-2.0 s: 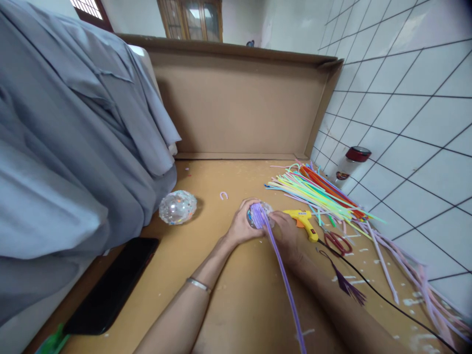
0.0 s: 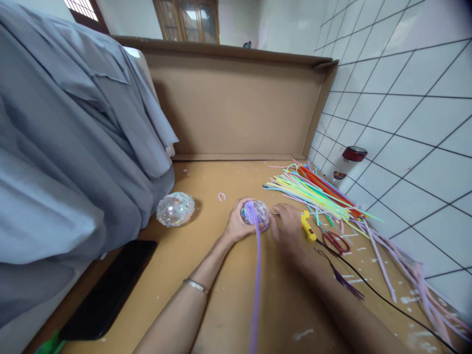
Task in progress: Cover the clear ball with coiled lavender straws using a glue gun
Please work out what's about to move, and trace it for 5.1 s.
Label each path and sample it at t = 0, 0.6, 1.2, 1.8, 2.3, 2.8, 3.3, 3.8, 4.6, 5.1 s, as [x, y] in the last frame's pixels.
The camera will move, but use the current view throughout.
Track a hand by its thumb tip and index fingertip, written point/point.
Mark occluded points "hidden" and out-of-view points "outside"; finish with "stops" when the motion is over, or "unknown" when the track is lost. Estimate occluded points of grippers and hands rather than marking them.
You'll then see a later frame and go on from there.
long lavender straw: [258, 275] [256, 273] [298, 263] [297, 173] [282, 169] [215, 194] [194, 190] [251, 194] [233, 211] [254, 210]
yellow glue gun: [306, 223] [291, 215] [304, 223] [304, 223] [293, 215] [296, 214] [284, 189] stops
left hand: [261, 225]/[252, 201] [260, 223]/[249, 199] [268, 235]/[263, 206] [268, 234]/[262, 206] [259, 220]/[250, 199] [256, 217]/[247, 199] [257, 220]/[250, 201] [261, 228]/[257, 204] stops
right hand: [272, 216]/[271, 211] [290, 216]/[299, 214] [264, 214]/[260, 211] [262, 209]/[262, 212] [288, 211]/[298, 208] [298, 219]/[308, 219] [286, 198]/[294, 194] [286, 200]/[292, 198] stops

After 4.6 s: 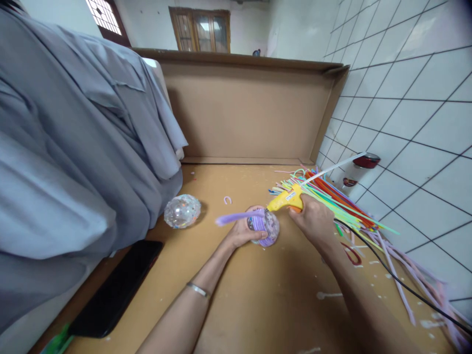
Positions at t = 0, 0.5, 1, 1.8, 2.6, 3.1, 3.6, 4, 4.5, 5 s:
long lavender straw: [238, 215] [260, 216] [230, 213] [243, 214] [258, 223] [240, 217] [249, 233] [257, 224] [246, 218] [247, 230]

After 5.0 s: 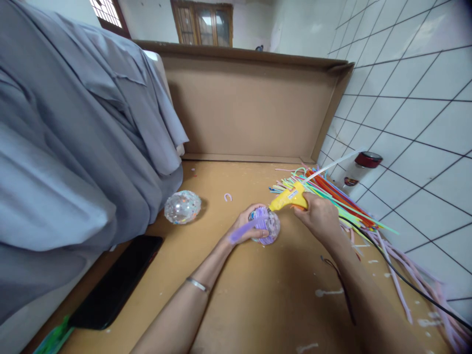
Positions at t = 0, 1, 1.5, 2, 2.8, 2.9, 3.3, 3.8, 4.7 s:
long lavender straw: [247, 227] [251, 216] [231, 207] [312, 251] [333, 193] [341, 206] [344, 234] [335, 221] [330, 237]
yellow glue gun: [292, 197] [292, 196] [295, 211] [307, 220] stops
right hand: [296, 206]/[301, 206] [296, 205]/[302, 205] [296, 215]/[305, 216] [270, 217]/[264, 212] [274, 214]/[268, 214] [273, 214]/[268, 214] [271, 218]/[267, 219] [270, 219]/[267, 221] [267, 223]/[266, 227]

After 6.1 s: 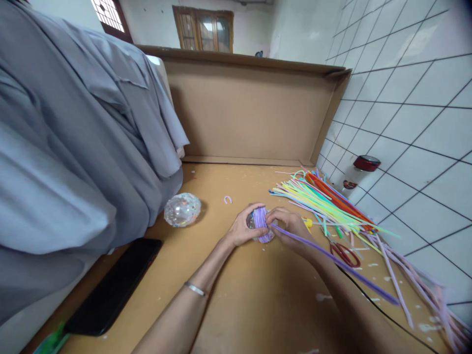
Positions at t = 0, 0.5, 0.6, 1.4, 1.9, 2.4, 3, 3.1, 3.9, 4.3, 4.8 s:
long lavender straw: [329, 256] [328, 251] [328, 254] [293, 262] [276, 241] [259, 217] [255, 215] [228, 197] [238, 225] [223, 202] [223, 200]
yellow glue gun: [308, 223] [308, 223] [308, 223] [308, 223] [308, 223] [308, 223] [296, 221] [295, 220] [299, 207] [296, 199] [289, 201]
left hand: [268, 231]/[265, 207] [269, 230]/[267, 211] [269, 229]/[267, 211] [269, 235]/[264, 211] [265, 231]/[261, 209] [266, 233]/[263, 211] [264, 228]/[259, 208] [262, 225]/[256, 206] [260, 222]/[255, 205] [263, 227]/[260, 209] [264, 229]/[261, 210]
right hand: [269, 225]/[268, 227] [269, 223]/[268, 226] [269, 223]/[268, 226] [269, 220]/[265, 215] [278, 213]/[269, 216] [272, 219]/[259, 215] [281, 212]/[274, 211] [289, 209]/[286, 211] [301, 214]/[310, 210] [296, 208]/[305, 206] [290, 210]/[299, 207]

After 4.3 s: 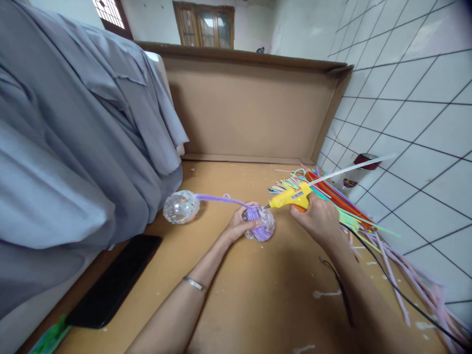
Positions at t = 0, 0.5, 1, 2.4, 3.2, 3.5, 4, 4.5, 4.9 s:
long lavender straw: [221, 200] [221, 198] [223, 200] [230, 201] [228, 212] [229, 203] [231, 209] [234, 212] [233, 206]

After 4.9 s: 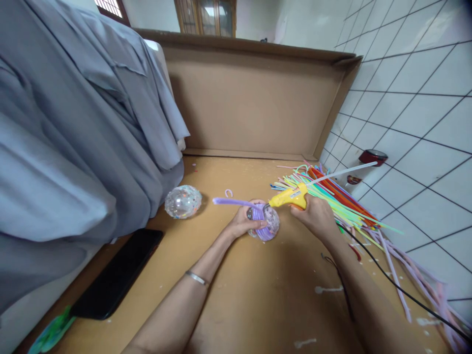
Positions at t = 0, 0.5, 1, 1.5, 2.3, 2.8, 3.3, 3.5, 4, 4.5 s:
long lavender straw: [235, 202] [234, 201] [234, 201] [235, 202] [278, 241] [319, 218] [305, 211] stops
yellow glue gun: [291, 197] [292, 196] [293, 196] [299, 190] hidden hidden [309, 217] stops
right hand: [293, 205]/[300, 206] [294, 205]/[301, 205] [293, 205]/[301, 207] [295, 199]/[304, 201] [272, 218]/[267, 204] [273, 217]/[267, 220] [270, 220]/[267, 226] stops

